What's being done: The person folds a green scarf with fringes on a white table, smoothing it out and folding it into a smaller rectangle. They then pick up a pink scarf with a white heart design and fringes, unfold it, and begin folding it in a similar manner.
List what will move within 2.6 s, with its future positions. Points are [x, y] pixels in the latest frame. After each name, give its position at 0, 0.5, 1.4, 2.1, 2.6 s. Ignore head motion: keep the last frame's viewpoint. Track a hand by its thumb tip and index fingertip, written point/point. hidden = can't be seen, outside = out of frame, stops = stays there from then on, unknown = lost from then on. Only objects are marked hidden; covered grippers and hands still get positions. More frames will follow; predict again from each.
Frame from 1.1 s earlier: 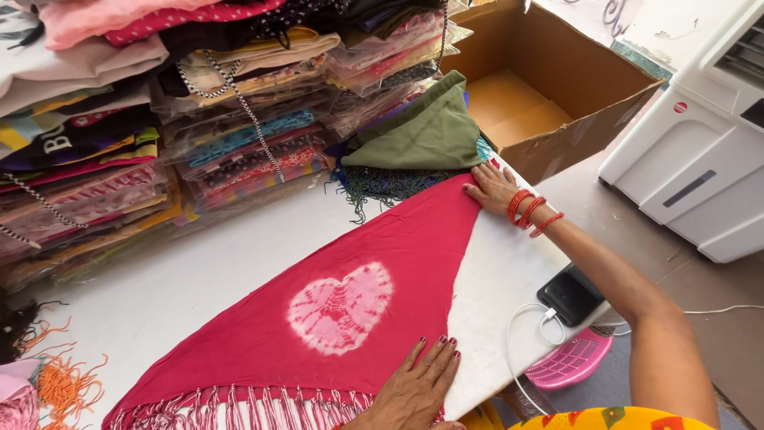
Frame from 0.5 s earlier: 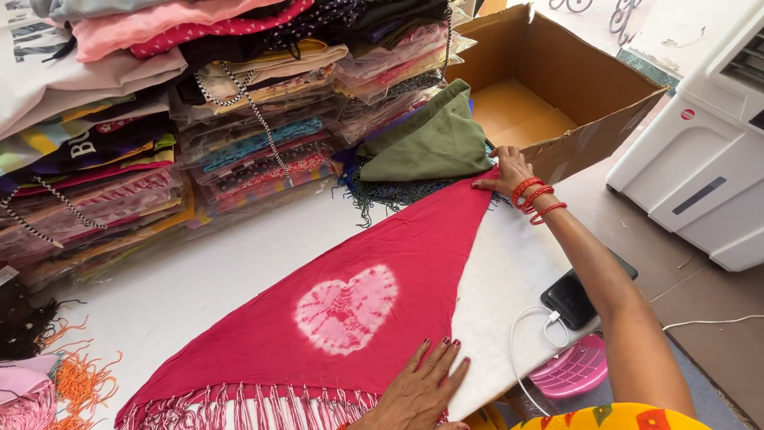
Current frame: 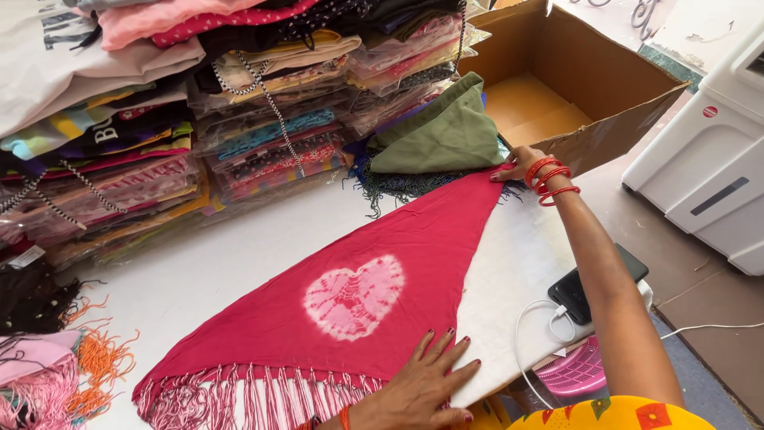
pink fringed scarf with white heart: [356, 296] [350, 300] [335, 335] [314, 328] [298, 331]
left hand: [471, 420]/[475, 362] [433, 304]/[442, 293] [349, 239]/[360, 230] [238, 250]/[240, 231] [169, 338]/[166, 340]
right hand: [492, 183]/[510, 165] [484, 160]/[489, 153] [393, 313]/[374, 301] [445, 409]/[420, 396] [435, 421]/[423, 419]

